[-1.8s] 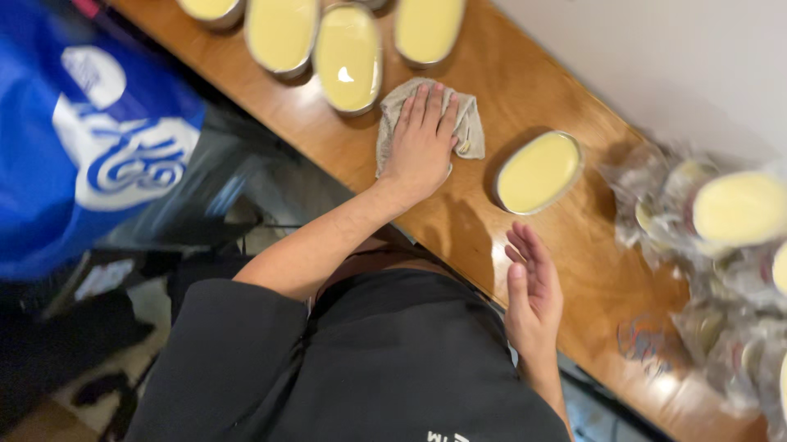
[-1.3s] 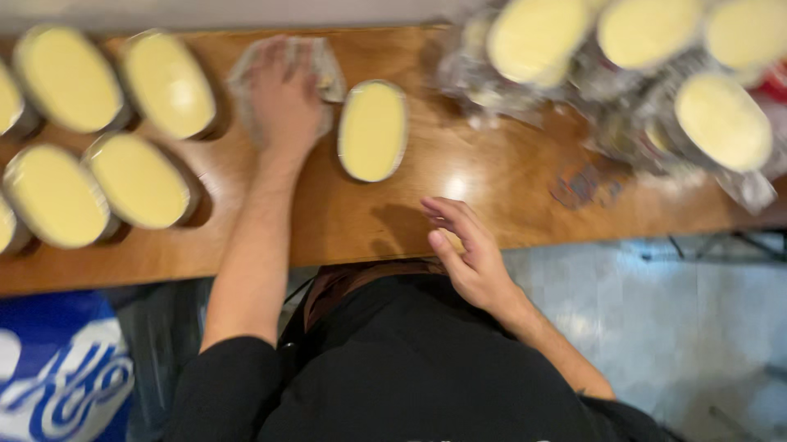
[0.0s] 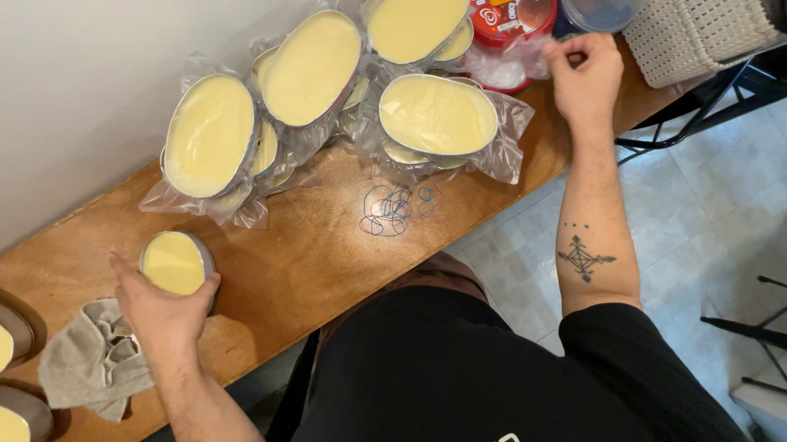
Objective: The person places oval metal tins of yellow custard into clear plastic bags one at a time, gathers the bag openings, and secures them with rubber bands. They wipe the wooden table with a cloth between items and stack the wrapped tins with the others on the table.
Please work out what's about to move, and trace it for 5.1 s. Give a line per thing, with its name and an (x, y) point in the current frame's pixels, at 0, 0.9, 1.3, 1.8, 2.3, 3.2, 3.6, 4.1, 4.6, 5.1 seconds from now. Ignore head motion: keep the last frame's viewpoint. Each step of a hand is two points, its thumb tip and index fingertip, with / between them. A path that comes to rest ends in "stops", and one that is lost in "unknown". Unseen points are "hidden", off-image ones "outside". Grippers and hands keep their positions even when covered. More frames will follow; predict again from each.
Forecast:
oval tin of yellow custard: (176, 265) (266, 258) (253, 275) (253, 275) (253, 275) (253, 275) (253, 275) (253, 275) (253, 275) (269, 257)
clear plastic bag: (523, 59) (593, 107) (389, 324) (336, 394) (277, 332) (167, 292) (188, 279) (254, 267) (257, 268) (269, 254)
blue rubber band: hidden hidden hidden hidden hidden hidden hidden hidden (390, 216) (431, 195)
left hand: (217, 279)/(107, 256) (286, 288)/(224, 218) (339, 357)/(311, 274) (327, 395)/(330, 328) (233, 348)/(203, 335) (131, 338)/(90, 319) (181, 349)/(111, 306) (265, 323)/(207, 295) (264, 309)/(203, 277) (290, 288)/(245, 229)
right hand: (547, 47)/(560, 46) (611, 138)/(608, 132) (398, 326)/(408, 315) (338, 400)/(322, 363) (367, 338)/(369, 307) (286, 308)/(255, 259) (301, 250)/(247, 202) (322, 220)/(267, 195) (403, 216)/(398, 202) (448, 200)/(455, 189)

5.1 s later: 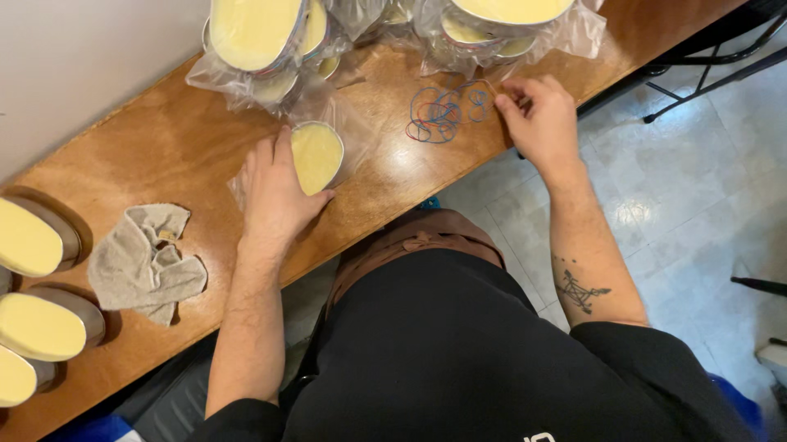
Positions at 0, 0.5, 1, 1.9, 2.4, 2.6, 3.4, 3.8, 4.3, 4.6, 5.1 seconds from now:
clear plastic bag: (310, 157) (306, 159) (291, 167) stops
blue rubber band: (480, 96) (486, 103) (435, 139) (414, 127) (464, 59) (448, 94) (290, 156) (280, 131) (279, 125) (299, 165) (342, 189)
left hand: (331, 195)/(285, 126) (338, 203)/(289, 117) (436, 174)/(402, 91) (398, 134)/(402, 132) (444, 127)/(416, 87) (451, 137)/(418, 61) (254, 218)/(239, 177) (240, 178)/(226, 139) (235, 166)/(224, 128) (292, 190)/(293, 157) (356, 204)/(350, 164)
right hand: (499, 99)/(507, 87) (493, 90)/(496, 91) (447, 131)/(439, 108) (423, 139)/(423, 130) (469, 68)/(466, 73) (451, 114)/(443, 98) (368, 139)/(324, 122) (349, 108)/(315, 85) (345, 105)/(309, 80) (400, 133)/(377, 121) (396, 139)/(393, 129)

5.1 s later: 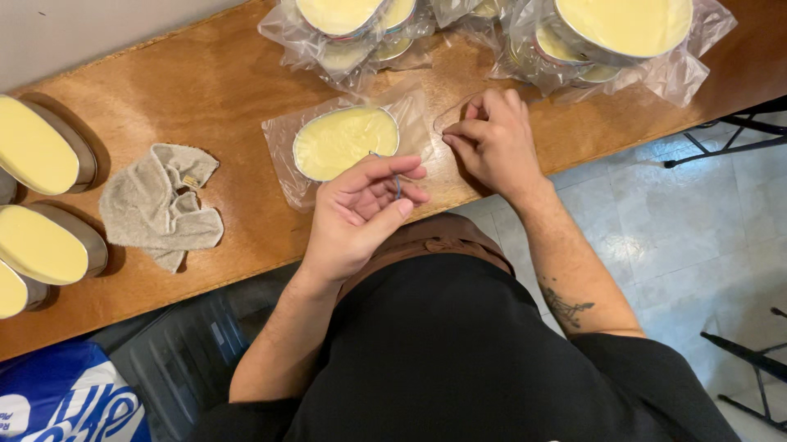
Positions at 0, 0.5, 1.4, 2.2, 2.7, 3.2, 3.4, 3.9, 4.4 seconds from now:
blue rubber band: (397, 185) (392, 130) (362, 153) (350, 146) (357, 173) (361, 175) (361, 175) (361, 173) hidden
blue rubber band: hidden (488, 126) (375, 156) (350, 146) (357, 173) (361, 175) (361, 175) (361, 173) hidden
left hand: (407, 204)/(414, 163) (459, 193)/(442, 124) (339, 171)/(341, 163) (314, 180)/(301, 130) (312, 177)/(302, 131) (313, 177)/(303, 130) (314, 177)/(303, 130) (314, 177)/(303, 130) (293, 159)/(292, 121)
right hand: (449, 140)/(449, 130) (504, 127)/(503, 121) (416, 149)/(418, 143) (412, 137)/(379, 104) (409, 134)/(379, 104) (408, 135)/(383, 102) (408, 134)/(382, 103) (409, 133)/(381, 102) (415, 108)/(394, 84)

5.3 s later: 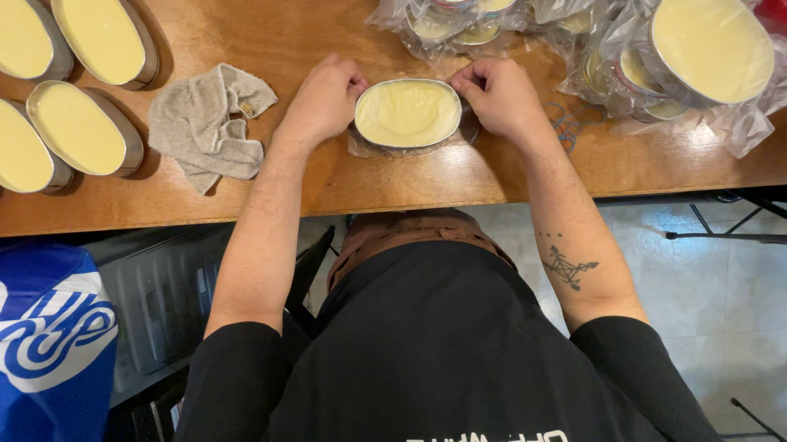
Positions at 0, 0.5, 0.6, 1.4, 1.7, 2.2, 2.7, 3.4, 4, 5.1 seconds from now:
left hand: (357, 86)/(358, 86) (363, 91)/(369, 82) (361, 91)/(365, 88) (354, 95)/(351, 96) (346, 95)/(344, 94) (361, 89)/(355, 88) (356, 96)/(350, 98) (371, 162)/(342, 103) (371, 158)/(365, 152) (349, 151)/(338, 141)
right hand: (457, 83)/(459, 82) (452, 72)/(452, 75) (449, 74)/(451, 77) (449, 64)/(449, 71) (461, 60)/(457, 69) (448, 68)/(452, 72) (451, 76)/(457, 78) (465, 137)/(463, 77) (462, 134)/(473, 116) (472, 118)/(478, 104)

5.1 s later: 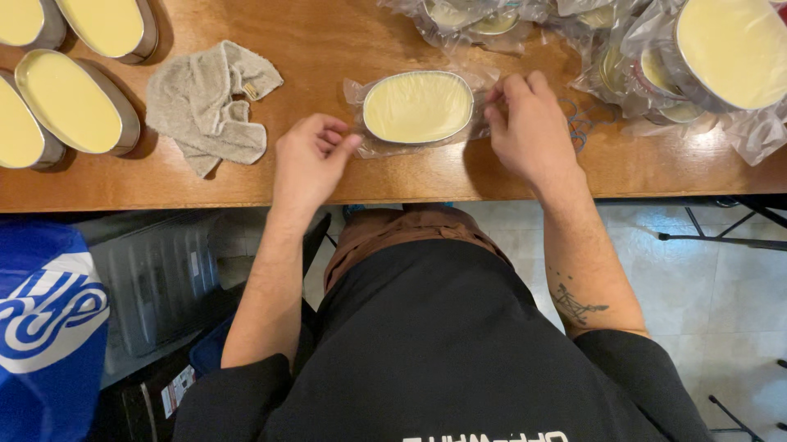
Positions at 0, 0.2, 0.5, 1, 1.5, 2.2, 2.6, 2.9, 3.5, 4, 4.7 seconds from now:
grey cloth: (213, 106) (213, 106) (216, 100) (278, 52) outside (195, 152) (167, 166) (165, 168) (166, 163) (176, 164) (195, 113)
oval tin of yellow custard: (417, 108) (417, 108) (413, 109) (422, 107) (399, 100) (337, 9) (339, 0) stops
oval tin of yellow custard: (103, 18) (103, 18) (103, 18) (103, 18) (103, 18) (103, 18) (103, 18) outside (124, 1) (203, 55) (325, 126)
clear plastic bag: (417, 110) (410, 112) (411, 111) (419, 107) (399, 100) (332, 10) (340, 5) stops
left hand: (356, 139)/(345, 129) (334, 117)/(319, 93) (265, 108)/(226, 68) (342, 60)/(328, 16) outside (217, 169)/(215, 145) (176, 187)/(177, 187) (176, 187)/(170, 188) (174, 186)/(170, 188) (179, 180)/(178, 180) (223, 114)/(210, 77)
right hand: (484, 111)/(491, 97) (417, 151)/(416, 72) (417, 146)/(393, 68) (420, 151)/(410, 73) (394, 147)/(391, 62) (334, 62)/outside (234, 45)/outside (93, 54)/outside (121, 47)/outside (205, 98)/outside (339, 169)/(268, 91)

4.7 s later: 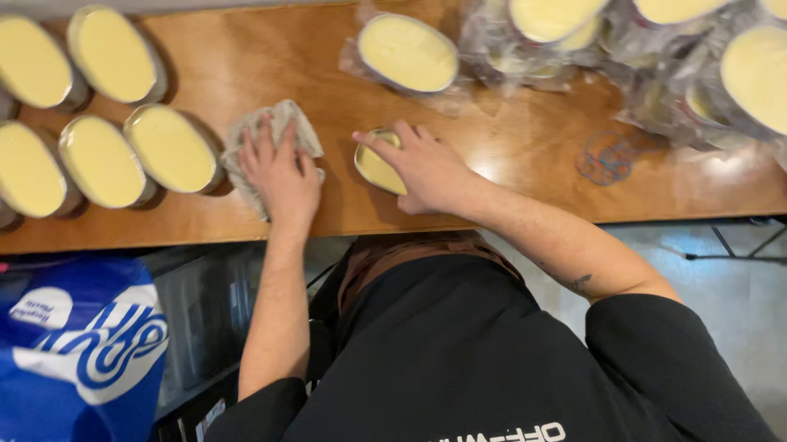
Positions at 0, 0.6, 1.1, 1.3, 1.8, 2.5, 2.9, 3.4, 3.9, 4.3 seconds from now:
grey cloth: (271, 153) (258, 138) (267, 147) stops
oval tin of yellow custard: (393, 162) (460, 183) (463, 166) stops
left hand: (301, 154)/(292, 122) (295, 130)/(285, 97) (422, 211)/(392, 128) (455, 215)/(438, 127) (495, 210)/(482, 115) outside outside outside/(772, 100) outside outside
right hand: (410, 201)/(355, 133) (477, 209)/(421, 165) outside outside outside outside outside outside outside outside

